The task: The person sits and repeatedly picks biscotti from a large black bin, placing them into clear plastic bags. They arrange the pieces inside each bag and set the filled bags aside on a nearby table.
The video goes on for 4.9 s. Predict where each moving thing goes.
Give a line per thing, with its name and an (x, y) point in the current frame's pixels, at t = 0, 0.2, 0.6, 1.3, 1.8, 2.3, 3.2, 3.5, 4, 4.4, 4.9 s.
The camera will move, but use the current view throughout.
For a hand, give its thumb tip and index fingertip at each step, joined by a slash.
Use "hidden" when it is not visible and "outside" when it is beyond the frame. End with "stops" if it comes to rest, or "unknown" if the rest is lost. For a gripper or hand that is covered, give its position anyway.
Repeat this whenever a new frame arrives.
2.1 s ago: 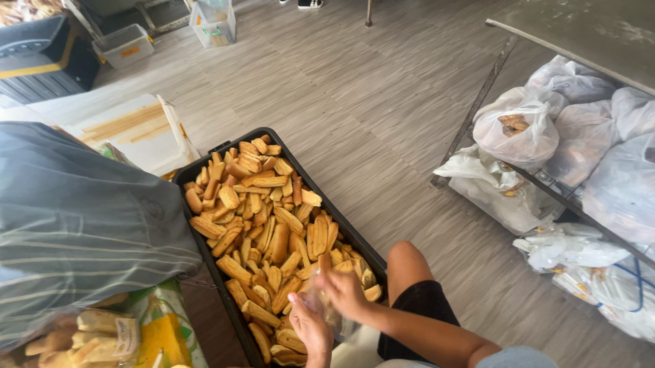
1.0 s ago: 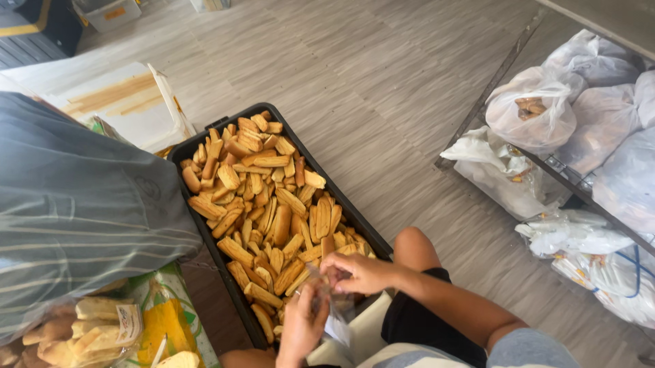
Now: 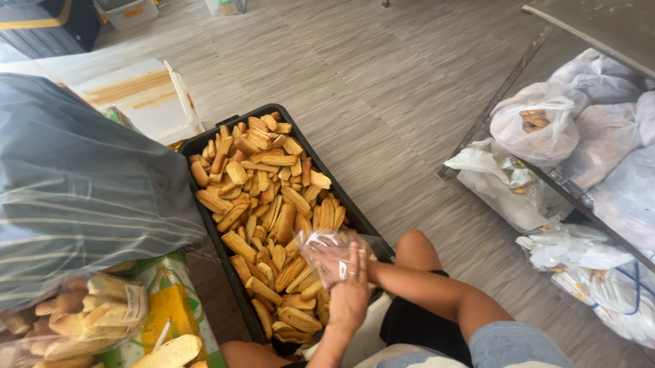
clear plastic bag: (336, 258) (336, 273) (363, 290) (393, 281) (402, 289) (388, 296) (332, 266) (248, 229) (228, 220) stops
left hand: (355, 276)/(358, 241) (390, 299)/(391, 261) (281, 286)/(251, 251) (319, 304)/(312, 264) (336, 320)/(317, 266) (336, 318)/(319, 252) (278, 274)/(278, 230) (197, 267)/(194, 240) (172, 262)/(182, 238) stops
right hand: (309, 268)/(301, 255) (309, 279)/(304, 269) (317, 280)/(322, 271) (328, 289)/(332, 278) (328, 296)/(339, 287) (326, 310)/(327, 328) (301, 263)/(295, 270) (314, 196)/(307, 195) (285, 247)/(306, 227) (288, 243)/(299, 237) (260, 269)/(238, 257)

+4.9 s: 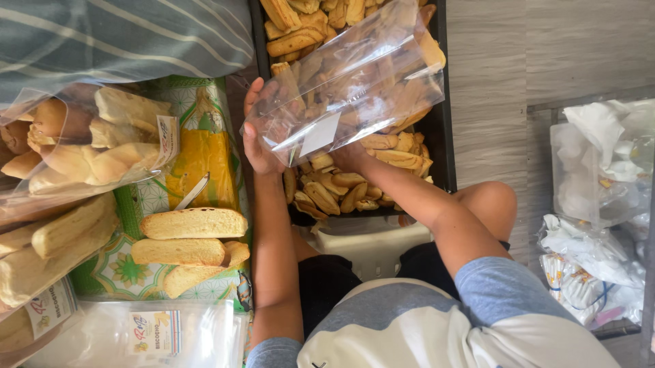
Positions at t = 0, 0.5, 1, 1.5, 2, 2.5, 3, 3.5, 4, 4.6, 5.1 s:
bunch of biscotti: hidden hidden hidden hidden hidden hidden hidden hidden hidden (348, 164) (354, 150)
right hand: (326, 152)/(305, 124) (352, 150)/(347, 108) (353, 205)/(347, 168) (367, 174)/(369, 141) (347, 174)/(349, 132) (381, 154)/(385, 128) (361, 175)/(365, 131) (410, 134)/(431, 86) (340, 131)/(361, 96) (349, 179)/(356, 131) (356, 141)/(355, 109)

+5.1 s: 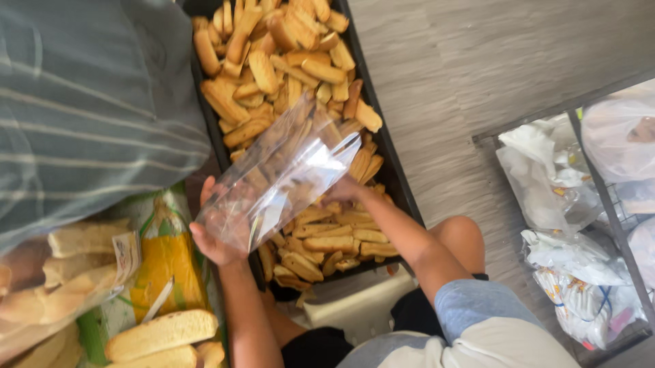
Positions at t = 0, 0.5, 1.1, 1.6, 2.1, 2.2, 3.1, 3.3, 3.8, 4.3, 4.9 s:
clear plastic bag: (278, 176) (277, 178) (281, 181) (281, 182) (297, 196) (304, 200) (326, 217) (327, 215) (323, 213) (331, 227) (400, 263)
bunch of biscotti: (314, 220) (316, 206) (340, 186) (355, 212) (357, 221) (360, 219) (410, 234) (404, 229) (371, 228) (329, 262) (361, 263)
left hand: (190, 227)/(210, 179) (189, 230)/(214, 180) (192, 228)/(218, 179) (192, 229)/(215, 181) (204, 234)/(233, 183) (209, 235)/(241, 187) (241, 214)/(282, 188) (256, 207)/(306, 203) (244, 220)/(285, 190) (241, 242)/(286, 194) (294, 238)/(336, 194)
right hand: (312, 213)/(308, 183) (316, 230)/(312, 181) (337, 207)/(341, 160) (360, 245)/(343, 191) (364, 250)/(349, 197) (365, 249)/(352, 195) (442, 261)/(371, 189) (438, 264)/(352, 195) (393, 265)/(326, 190) (371, 273)/(333, 242) (399, 283)/(379, 269)

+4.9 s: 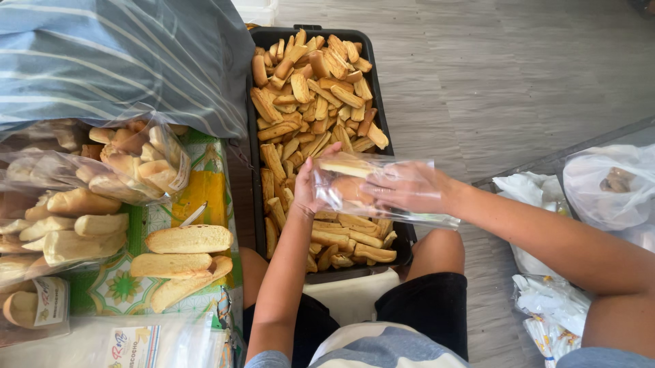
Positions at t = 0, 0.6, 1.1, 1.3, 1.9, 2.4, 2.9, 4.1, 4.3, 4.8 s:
clear plastic bag: (381, 189) (387, 187) (381, 170) (390, 177) (387, 181) (383, 183) (384, 174) (396, 189) (395, 187) (400, 183)
bunch of biscotti: (353, 182) (359, 179) (347, 162) (355, 163) (351, 168) (346, 170) (347, 168) (361, 176) stops
left hand: (310, 155)/(343, 143) (310, 158)/(339, 118) (297, 172)/(327, 146) (298, 166)/(334, 142) (300, 170)/(330, 145) (297, 172)/(328, 149) (301, 171)/(328, 147) (312, 174)/(340, 152) (315, 172)/(340, 152) (319, 177)/(344, 156)
right hand: (378, 202)/(365, 186) (380, 194)/(371, 179) (368, 182)/(357, 163) (404, 198)/(366, 182) (379, 196)/(361, 174) (382, 189)/(366, 174) (388, 168)/(383, 157) (406, 182)/(404, 172) (404, 183)/(399, 163) (396, 185)/(380, 164)

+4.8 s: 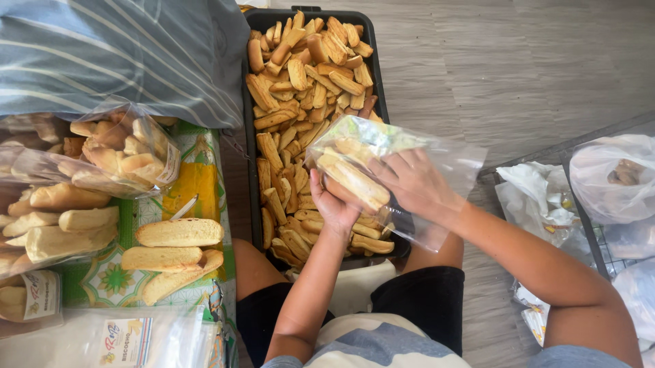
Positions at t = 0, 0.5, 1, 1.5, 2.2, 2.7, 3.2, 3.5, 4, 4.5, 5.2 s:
clear plastic bag: (392, 179) (400, 185) (425, 223) (411, 219) (398, 204) (383, 194) (373, 186) (313, 153) (299, 132) (293, 124) (294, 123)
bunch of biscotti: (353, 174) (361, 174) (382, 215) (373, 205) (360, 193) (347, 191) (338, 185) (294, 158) (274, 142) (269, 135) (269, 133)
left hand: (309, 171)/(336, 149) (316, 176)/(348, 148) (324, 222)/(351, 138) (321, 201)/(337, 134) (311, 187)/(327, 121) (299, 186)/(315, 120) (294, 179)/(311, 119) (242, 170)/(248, 113) (229, 147)/(230, 105) (223, 143)/(224, 109) (219, 141)/(224, 106)
right hand: (387, 181)/(370, 159) (391, 210)/(372, 172) (406, 269)/(383, 219) (400, 272)/(373, 225) (406, 223)/(374, 198) (380, 197)/(359, 183) (366, 194)/(345, 174) (374, 166)/(365, 152) (335, 189)/(339, 181) (293, 195)/(292, 179) (310, 188)/(307, 165)

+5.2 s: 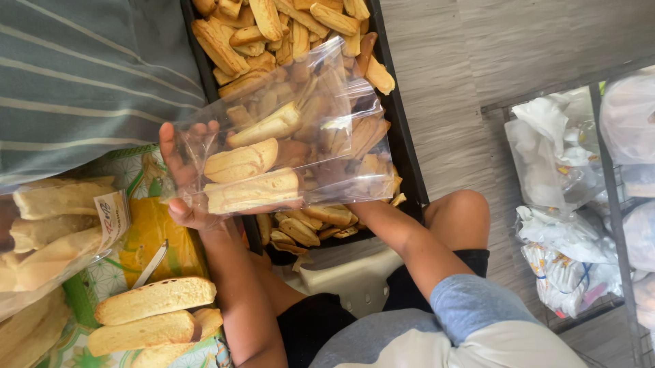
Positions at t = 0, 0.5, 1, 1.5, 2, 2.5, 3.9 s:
clear plastic bag: (287, 138) (281, 141) (281, 148) (285, 153) (286, 156) (285, 154) (290, 143)
left hand: (174, 203)/(168, 126) (160, 211)/(158, 128) (160, 211)/(162, 128) (164, 212)/(168, 134) (165, 212)/(168, 134) (164, 211)/(167, 134) (172, 205)/(169, 127)
right hand: (310, 187)/(301, 157) (377, 162)/(352, 136) (363, 172)/(339, 138) (343, 178)/(340, 154) (315, 218)/(308, 196) (350, 205)/(356, 178) (335, 200)/(348, 154)

